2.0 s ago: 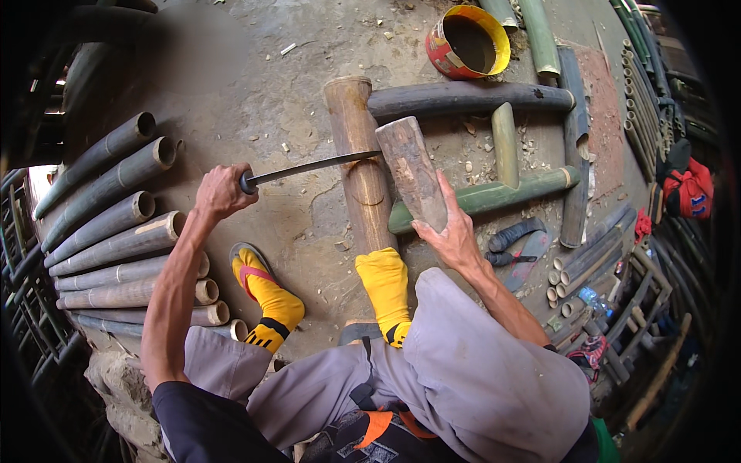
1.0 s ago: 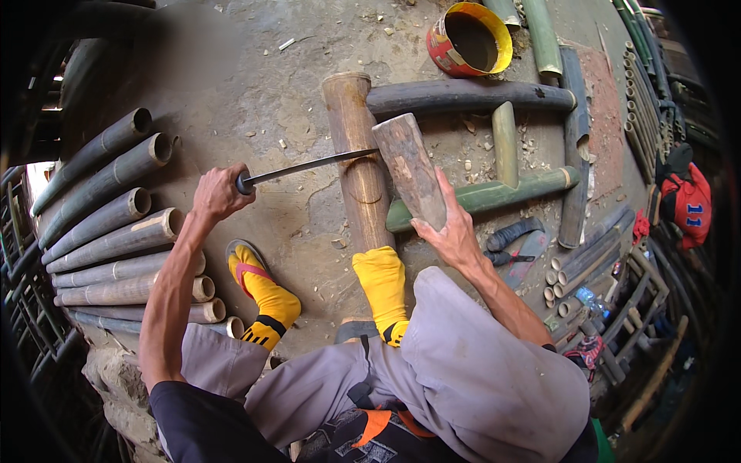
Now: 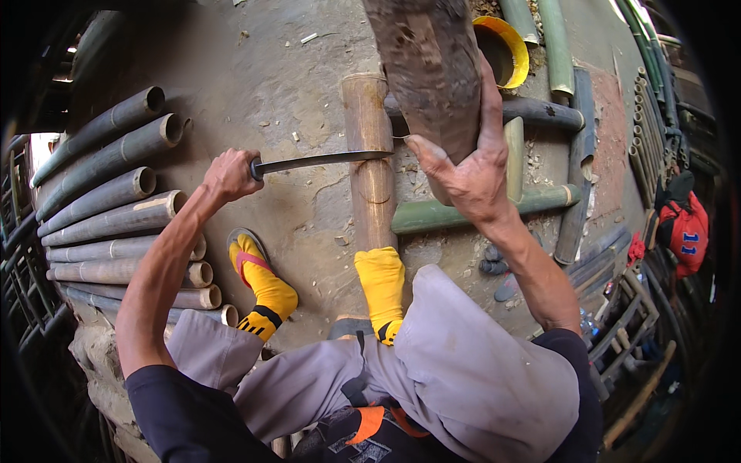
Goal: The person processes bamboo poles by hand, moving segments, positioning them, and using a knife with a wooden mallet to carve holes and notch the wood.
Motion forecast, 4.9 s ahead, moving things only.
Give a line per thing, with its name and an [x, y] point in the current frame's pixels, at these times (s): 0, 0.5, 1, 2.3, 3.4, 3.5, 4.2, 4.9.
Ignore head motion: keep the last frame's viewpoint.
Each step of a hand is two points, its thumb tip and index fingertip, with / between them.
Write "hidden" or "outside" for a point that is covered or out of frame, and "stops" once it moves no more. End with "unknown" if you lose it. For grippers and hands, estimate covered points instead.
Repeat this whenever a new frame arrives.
long straight knife: [304, 162] [306, 165] [308, 166] [310, 187] [315, 206] [317, 206] [316, 199] [301, 187]
wooden block mallet: [431, 75] [438, 62] [407, 64] [435, 131] [378, 283] [394, 310] [377, 329] [401, 196]
left hand: [254, 178]/[250, 173] [256, 178]/[252, 174] [257, 180]/[255, 174] [279, 223]/[273, 216] [260, 210]/[260, 201] [259, 209]/[261, 200] [259, 201]/[264, 191] [252, 205]/[257, 194]
right hand: [408, 154]/[451, 64] [397, 130]/[467, 39] [390, 137]/[446, 56] [433, 172]/[458, 138] [420, 269]/[396, 248] [421, 279]/[394, 277] [413, 281]/[383, 270] [427, 236]/[435, 181]

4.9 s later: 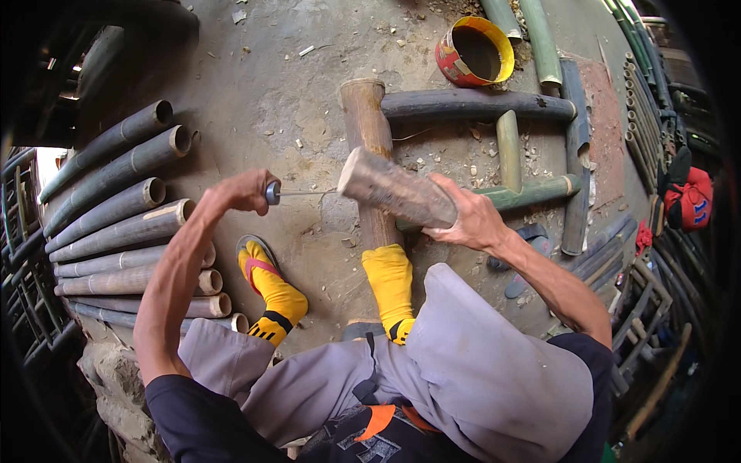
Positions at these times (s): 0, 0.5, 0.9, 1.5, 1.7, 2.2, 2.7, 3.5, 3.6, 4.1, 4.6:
long straight knife: [308, 192] [322, 163] [444, 48] [344, 151] [320, 171] [317, 164] [317, 174] [315, 179] [317, 177] [318, 185] [326, 214]
wooden block mallet: [403, 193] [469, 188] [458, 173] [460, 175] [460, 176] [463, 122] [418, 121] [383, 103] [376, 146] [455, 150] [450, 193]
left hand: [261, 210]/[265, 200] [279, 201]/[275, 186] [409, 49]/[409, 39] [292, 179]/[292, 160] [278, 191]/[273, 181] [275, 182]/[267, 174] [272, 187]/[266, 182] [276, 194]/[270, 186] [276, 194]/[273, 187] [277, 207]/[273, 201] [274, 217]/[275, 206]
right hand: [431, 231]/[434, 176] [466, 223]/[489, 197] [455, 211]/[482, 183] [457, 212]/[485, 185] [459, 212]/[482, 184] [457, 176]/[484, 119] [415, 189]/[441, 119] [389, 152]/[401, 101] [385, 184]/[393, 138] [444, 186]/[469, 149] [445, 230]/[470, 191]

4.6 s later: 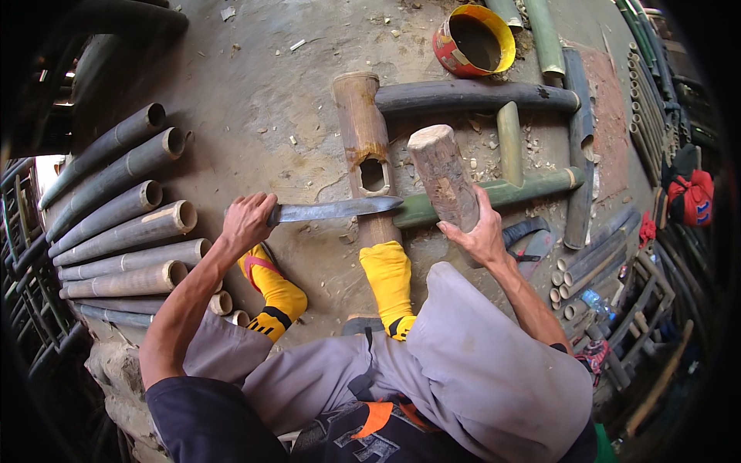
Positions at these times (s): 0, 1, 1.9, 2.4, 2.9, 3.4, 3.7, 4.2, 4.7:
long straight knife: [321, 211] [319, 206] [321, 199] [306, 156] [318, 167] [319, 172] [321, 172] [317, 174] [334, 234]
wooden block mallet: [447, 188] [390, 278] [375, 239] [418, 152] [464, 140] [451, 176] [433, 207] [448, 194] [478, 184]
left hand: [268, 216]/[269, 205] [266, 207]/[268, 196] [267, 201]/[270, 193] [268, 198]/[265, 185] [275, 191]/[265, 186] [273, 192]/[266, 188] [275, 191]/[267, 185] [270, 202]/[263, 199] [280, 222]/[281, 215]
right hand: [442, 226]/[468, 184] [426, 264]/[396, 250] [409, 247]/[386, 207] [430, 199]/[445, 145] [459, 171]/[478, 130] [452, 205]/[463, 169] [436, 223]/[446, 193] [451, 215]/[444, 195] [473, 194]/[478, 180]

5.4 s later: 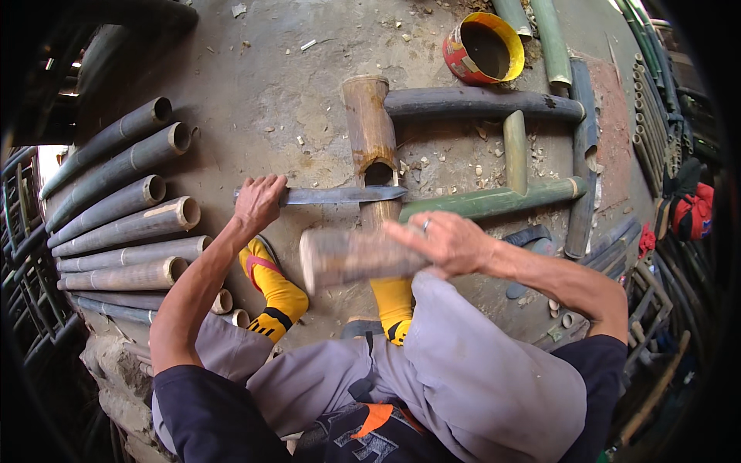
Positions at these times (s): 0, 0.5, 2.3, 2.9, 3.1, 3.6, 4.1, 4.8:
long straight knife: [324, 196] [314, 193] [327, 175] [329, 175] [331, 200] [327, 191] [424, 144] [528, 159]
wooden block mallet: [370, 255] [390, 207] [483, 149] [451, 191] [463, 199] [420, 198] [446, 280] [446, 280]
left hand: [272, 196]/[277, 188] [275, 195]/[279, 184] [283, 204]/[281, 188] [281, 196]/[280, 189] [280, 197]/[280, 191] [296, 208]/[297, 196] [450, 225]/[437, 209] [382, 209]/[383, 194]
right hand: [415, 269]/[383, 226] [418, 231]/[399, 181] [471, 190]/[502, 141] [451, 233]/[469, 184] [459, 241]/[482, 184] [437, 238]/[445, 182] [455, 286]/[483, 253] [512, 209]/[528, 207]

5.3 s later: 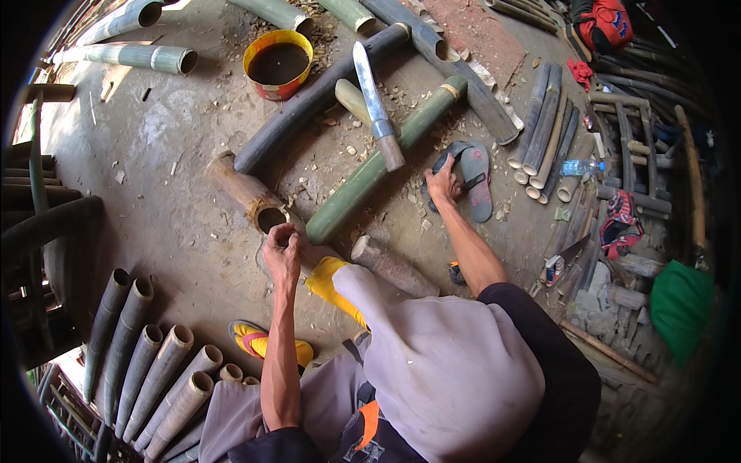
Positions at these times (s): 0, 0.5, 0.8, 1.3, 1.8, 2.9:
curved knife with black wrapped handle: [445, 161] [416, 182] [349, 194] [340, 209] [347, 211] [338, 206]
left hand: [294, 234]/[292, 226] [287, 234]/[283, 231] [320, 236]/[314, 233] [353, 259]/[349, 255] [338, 256]/[346, 258] [278, 230]/[269, 229]
right hand: [427, 172]/[452, 157] [399, 208]/[416, 189] [348, 230]/[356, 204] [344, 242]/[351, 210] [347, 242]/[355, 211] [340, 239]/[345, 208]

